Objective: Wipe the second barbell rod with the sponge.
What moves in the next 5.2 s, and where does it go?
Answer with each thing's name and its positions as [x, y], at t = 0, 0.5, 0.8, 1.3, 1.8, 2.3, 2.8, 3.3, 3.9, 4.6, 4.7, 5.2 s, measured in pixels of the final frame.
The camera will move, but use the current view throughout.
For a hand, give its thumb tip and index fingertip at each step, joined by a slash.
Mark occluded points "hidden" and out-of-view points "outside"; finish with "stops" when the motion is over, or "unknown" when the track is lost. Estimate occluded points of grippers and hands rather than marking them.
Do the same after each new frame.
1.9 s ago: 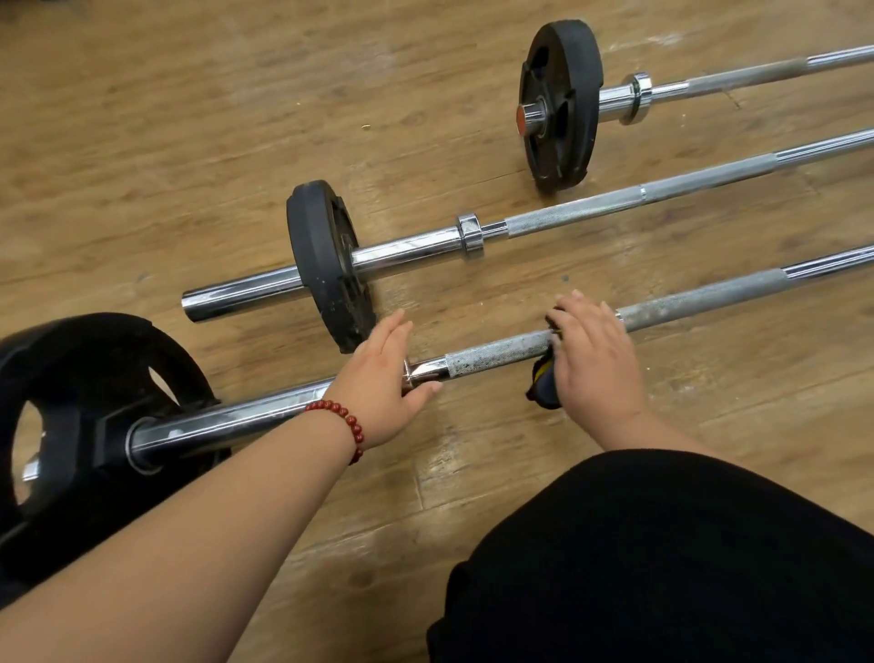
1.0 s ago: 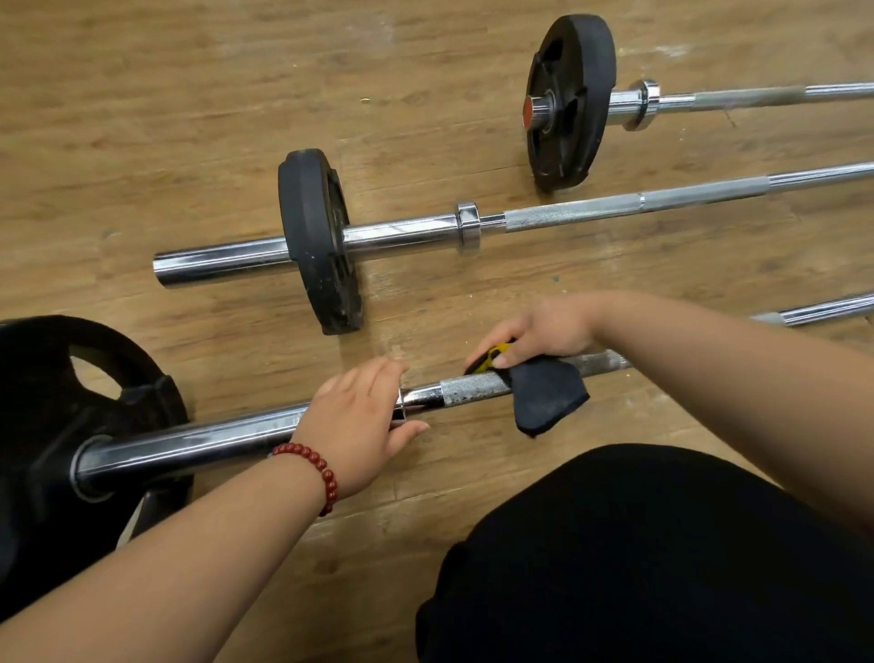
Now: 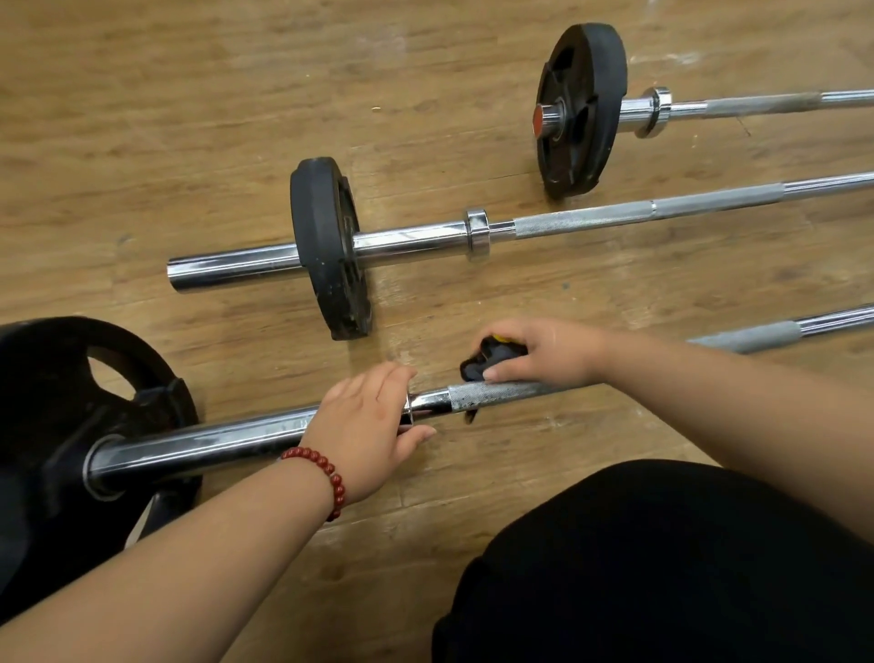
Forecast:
black and yellow sponge cloth: [492, 360] [526, 368] [537, 361] [580, 345] [558, 353] [572, 355] [640, 341] [635, 323] [548, 335] [681, 309] [641, 318] [698, 330]
left hand: [439, 418]/[418, 357] [437, 423]/[416, 362] [437, 424]/[417, 363] [437, 424]/[417, 364] [469, 389]/[452, 392] [518, 379]/[512, 356] [523, 388]/[512, 358] [514, 358]/[506, 330] [502, 335]/[496, 317] [503, 334]/[495, 311] stops
right hand: [482, 376]/[467, 358] [499, 372]/[491, 373] [529, 369]/[510, 369] [570, 352]/[556, 350] [556, 374]/[545, 350] [592, 383]/[568, 354] [653, 366]/[643, 325] [627, 366]/[627, 317] [572, 376]/[550, 335] [653, 342]/[691, 303] [617, 341]/[654, 303] [695, 338]/[744, 314]

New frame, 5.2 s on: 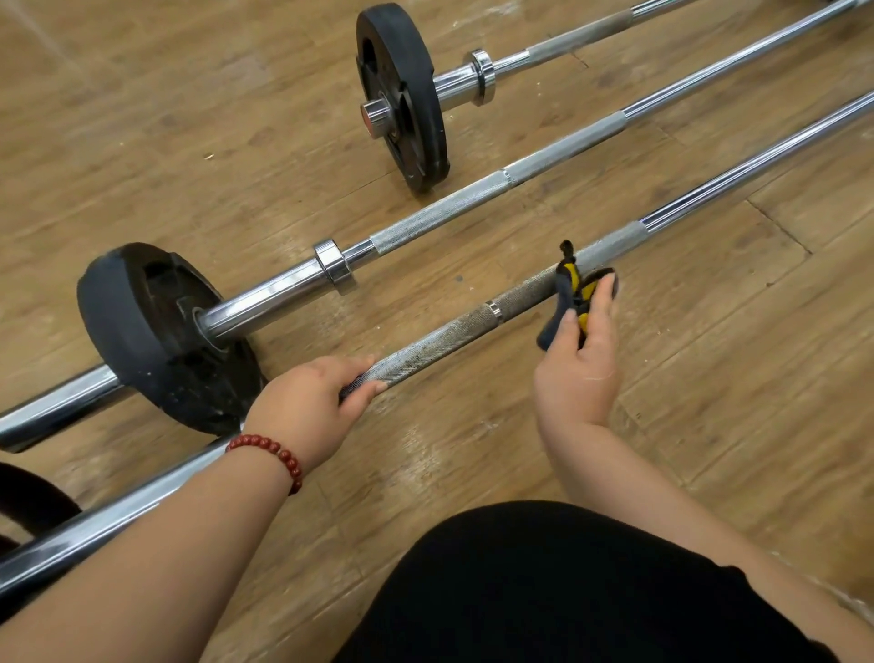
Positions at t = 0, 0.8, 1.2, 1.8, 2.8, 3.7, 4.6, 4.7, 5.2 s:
black and yellow sponge cloth: [574, 298] [500, 308] [531, 305] [522, 315] [538, 308] [573, 280] [576, 305] [567, 313] [567, 317]
left hand: [381, 375]/[375, 342] [394, 392]/[379, 382] [441, 387]/[429, 348] [481, 383]/[474, 365] [477, 362]/[458, 401] [476, 327]/[488, 315] [482, 337]/[489, 322] stops
right hand: [573, 308]/[610, 267] [519, 316]/[492, 304] [533, 309]/[509, 308] [492, 322]/[486, 333] [530, 306]/[516, 310] [557, 297]/[581, 265] [594, 294]/[609, 289] [585, 300]/[599, 292] [593, 301]/[586, 293]

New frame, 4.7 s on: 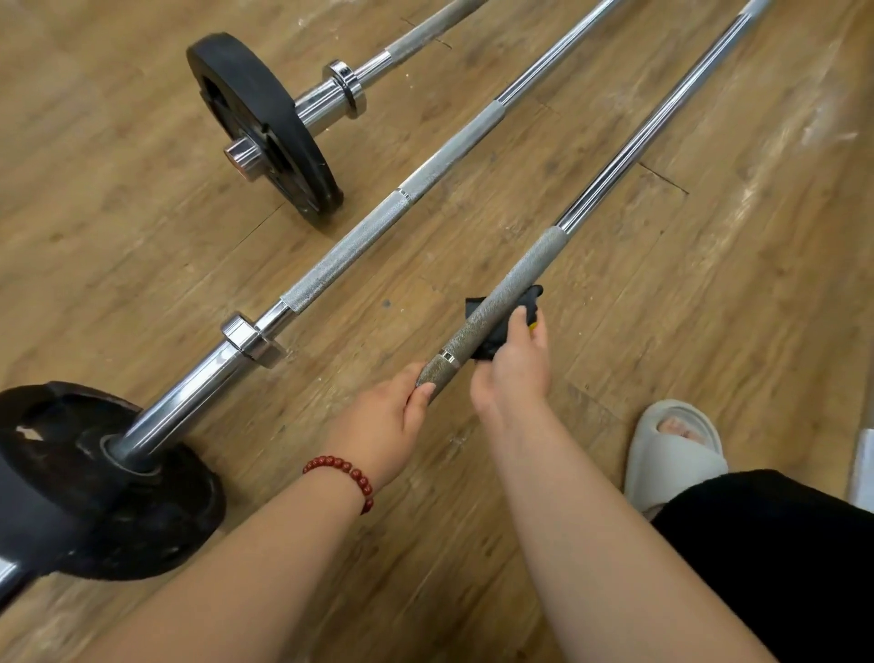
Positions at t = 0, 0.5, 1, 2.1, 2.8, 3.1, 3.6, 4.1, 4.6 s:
black and yellow sponge cloth: [501, 324] [501, 326] [522, 311] [512, 270] [504, 282] [515, 271] [598, 186] [581, 210] [601, 189]
left hand: [429, 381]/[429, 357] [432, 386]/[433, 362] [439, 359]/[433, 400] [442, 360]/[435, 388] [447, 361]/[439, 389] [447, 364]/[444, 375] [551, 260]/[537, 276] [554, 256]/[539, 268] [569, 236]/[559, 250]
right hand: [514, 310]/[524, 295] [521, 307]/[513, 296] [533, 294]/[546, 270] [517, 303]/[488, 291] [520, 278]/[491, 289] [522, 268]/[498, 280] [609, 201]/[580, 197] [592, 244]/[563, 219] [606, 202]/[587, 175]

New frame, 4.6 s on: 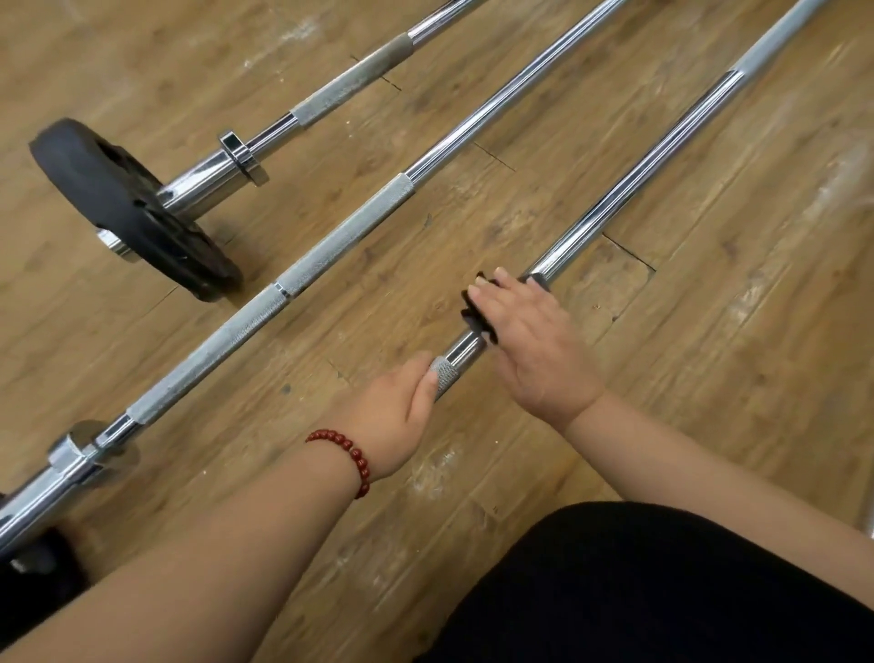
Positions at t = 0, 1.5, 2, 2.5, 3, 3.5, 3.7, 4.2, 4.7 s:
black and yellow sponge cloth: [489, 306] [480, 298] [510, 302] [470, 355] [519, 325] [472, 305] [452, 313] [464, 323] [536, 227]
left hand: [438, 368]/[440, 374] [430, 363]/[433, 351] [425, 357]/[430, 348] [426, 358]/[429, 344] [426, 354]/[419, 354] [422, 352]/[414, 367] [422, 353]/[412, 367] [425, 358]/[418, 360] [474, 306]/[483, 301]
right hand: [492, 324]/[476, 286] [468, 338]/[464, 291] [527, 282]/[552, 265] [492, 330]/[471, 314] [538, 297]/[532, 279] [465, 344]/[440, 292] [450, 306]/[439, 309] [456, 328]/[445, 310] [521, 247]/[520, 215]

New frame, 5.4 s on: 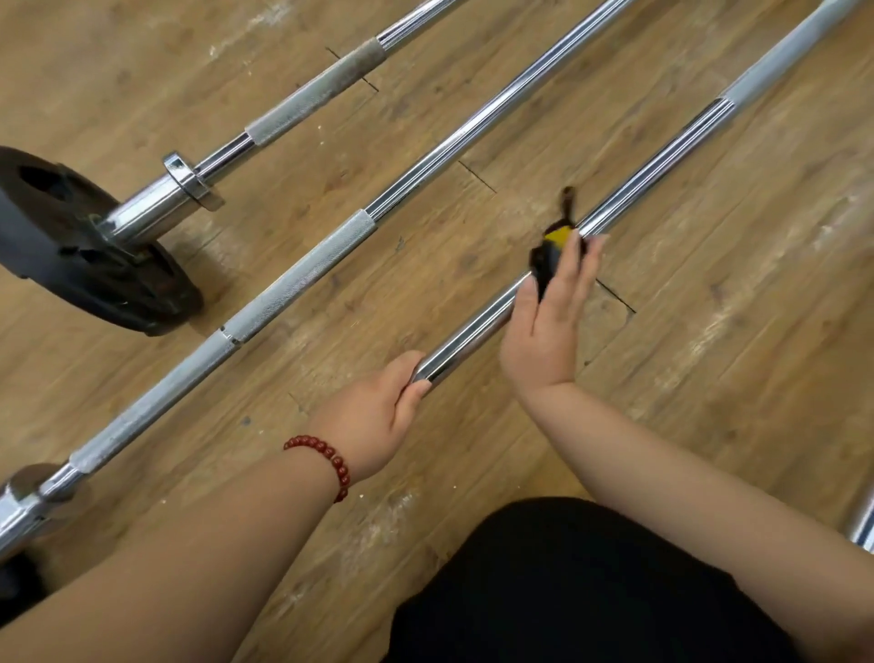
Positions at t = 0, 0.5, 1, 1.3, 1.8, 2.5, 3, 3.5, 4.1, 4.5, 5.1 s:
black and yellow sponge cloth: [554, 253] [556, 254] [533, 272] [551, 252] [505, 301] [562, 284] [534, 318] [553, 297] [555, 281] [549, 285] [613, 221]
left hand: [425, 379]/[428, 365] [424, 375]/[431, 357] [467, 327]/[461, 348] [469, 327]/[468, 345] [478, 346]/[455, 380] [499, 372]/[483, 392] [509, 324]/[491, 354] [507, 326]/[487, 354] [512, 333]/[488, 356] [519, 331]/[495, 349] [574, 278]/[553, 296]
right hand: [527, 274]/[569, 233] [526, 270]/[585, 241] [504, 289]/[562, 248] [518, 273]/[569, 225] [484, 320]/[470, 297] [545, 305]/[528, 299] [550, 290]/[550, 274] [569, 265]/[557, 262] [522, 290]/[518, 296] [524, 305]/[521, 284] [613, 203]/[612, 222]

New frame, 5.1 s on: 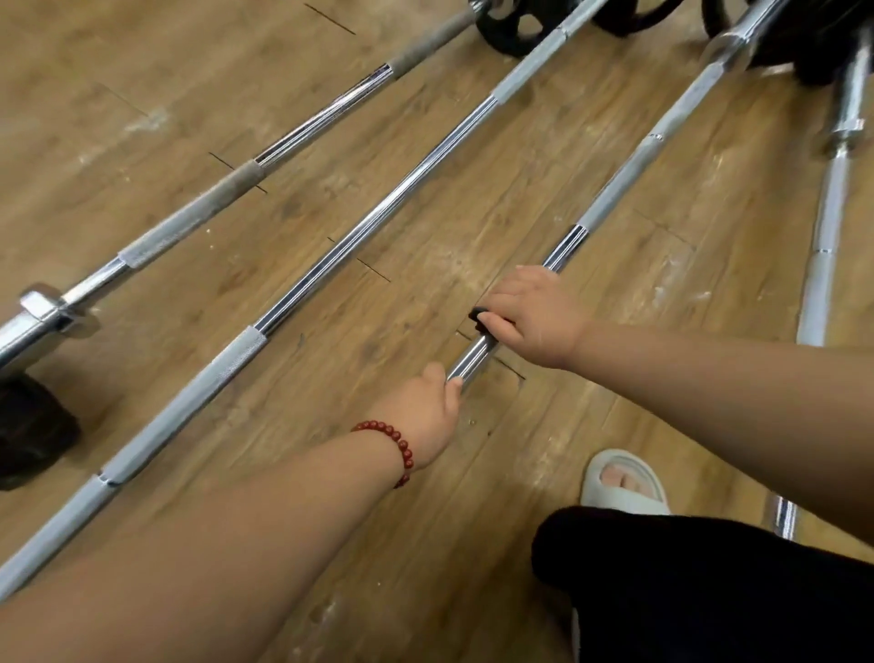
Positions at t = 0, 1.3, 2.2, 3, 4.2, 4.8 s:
black and yellow sponge cloth: [483, 320] [531, 283] [565, 257] [515, 291] [587, 227] [615, 175]
left hand: [456, 376]/[441, 393] [485, 346]/[471, 364] [486, 346]/[469, 370] [485, 350]/[467, 370] [546, 270]/[534, 289] [581, 225]/[563, 243]
right hand: [478, 308]/[484, 317] [518, 295]/[553, 252] [564, 251]/[581, 243] [496, 302]/[521, 293] [575, 206]/[564, 218] [607, 159]/[595, 177]

